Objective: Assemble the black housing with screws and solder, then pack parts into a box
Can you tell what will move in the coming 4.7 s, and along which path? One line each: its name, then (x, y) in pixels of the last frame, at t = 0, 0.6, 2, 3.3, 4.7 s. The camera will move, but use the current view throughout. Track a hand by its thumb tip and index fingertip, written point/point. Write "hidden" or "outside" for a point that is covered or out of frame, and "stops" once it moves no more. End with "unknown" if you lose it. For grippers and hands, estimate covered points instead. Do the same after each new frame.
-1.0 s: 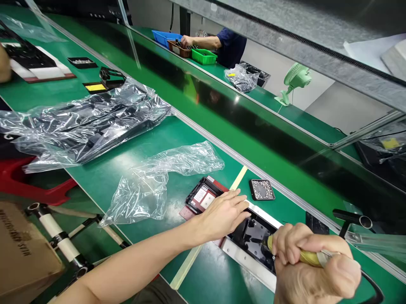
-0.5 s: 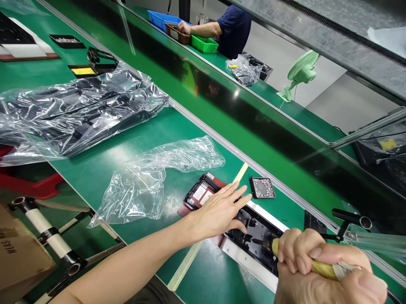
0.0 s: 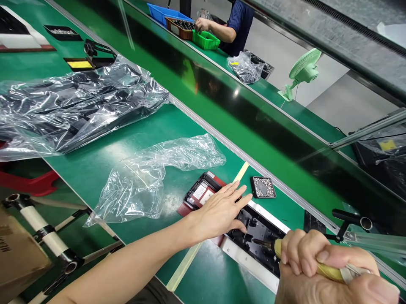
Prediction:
right hand: (389, 285)/(326, 264) (373, 279)/(326, 265) (355, 269)/(317, 264) (366, 274)/(322, 266) (360, 274)/(319, 267)

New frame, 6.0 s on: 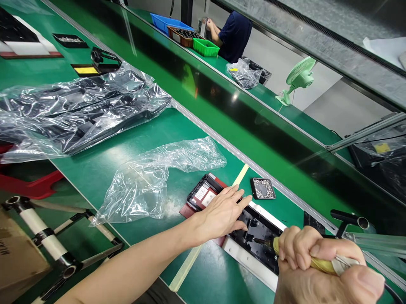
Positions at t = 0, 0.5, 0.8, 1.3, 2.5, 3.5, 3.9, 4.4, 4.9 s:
yellow-handled soldering iron: (306, 259) (307, 259) (307, 259) (306, 259) (305, 259) (310, 263) (310, 266) (313, 267) (323, 250)
right hand: (362, 266)/(318, 259) (371, 271)/(320, 259) (372, 271)/(322, 260) (368, 270)/(320, 260) (364, 271)/(317, 260) (383, 286)/(325, 274) (385, 288)/(326, 276) (376, 286)/(326, 279) outside/(354, 259)

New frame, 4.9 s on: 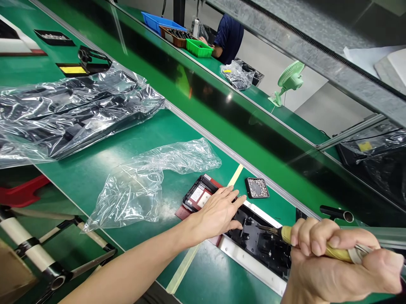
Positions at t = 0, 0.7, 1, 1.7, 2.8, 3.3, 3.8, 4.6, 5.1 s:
yellow-handled soldering iron: (311, 243) (297, 229) (297, 226) (298, 225) (306, 235) (302, 231) (312, 234) (300, 229) (301, 229)
left hand: (241, 230)/(245, 198) (241, 230)/(246, 198) (240, 229)/(246, 197) (302, 200)/(300, 209) (307, 191)/(311, 202) (313, 197)/(296, 202) unknown
right hand: (394, 259)/(337, 250) (330, 220)/(310, 227) (330, 212)/(308, 224) (318, 211)/(296, 193) (322, 207)/(305, 191) (323, 205)/(291, 207) stops

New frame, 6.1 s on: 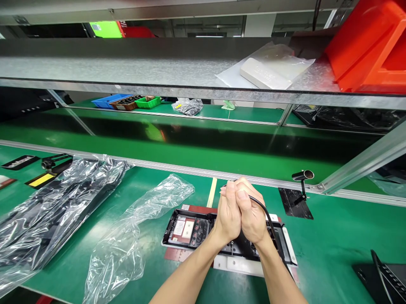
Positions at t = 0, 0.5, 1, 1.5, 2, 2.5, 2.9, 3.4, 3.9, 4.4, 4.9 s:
left hand: (232, 188)/(241, 184) (231, 187)/(245, 186) (233, 188)/(243, 186) (233, 187)/(247, 189) (231, 186)/(247, 191) (233, 189)/(246, 190) (233, 187)/(251, 195) (236, 194)/(236, 177) (237, 188)/(252, 197) (234, 190)/(251, 195) (233, 189)/(249, 198)

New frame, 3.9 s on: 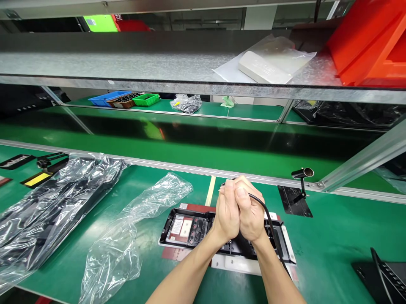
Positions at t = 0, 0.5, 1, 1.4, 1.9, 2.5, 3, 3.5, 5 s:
left hand: (234, 187)/(250, 196) (232, 188)/(249, 194) (230, 188)/(247, 197) (232, 188)/(254, 194) (228, 187)/(245, 193) (230, 186)/(244, 194) (229, 185)/(242, 191) unknown

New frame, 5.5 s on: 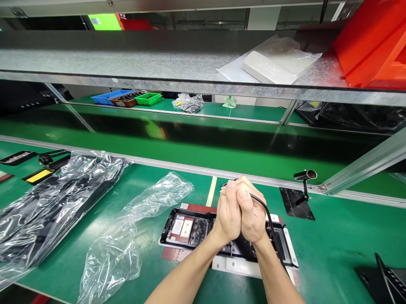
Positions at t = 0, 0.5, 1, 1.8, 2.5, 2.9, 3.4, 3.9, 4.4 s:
left hand: (232, 187)/(244, 193) (233, 187)/(247, 194) (233, 185)/(254, 195) (232, 186)/(252, 195) (232, 187)/(254, 194) (234, 188)/(253, 190) (234, 187)/(256, 194) (233, 186)/(257, 194) (232, 187)/(249, 194)

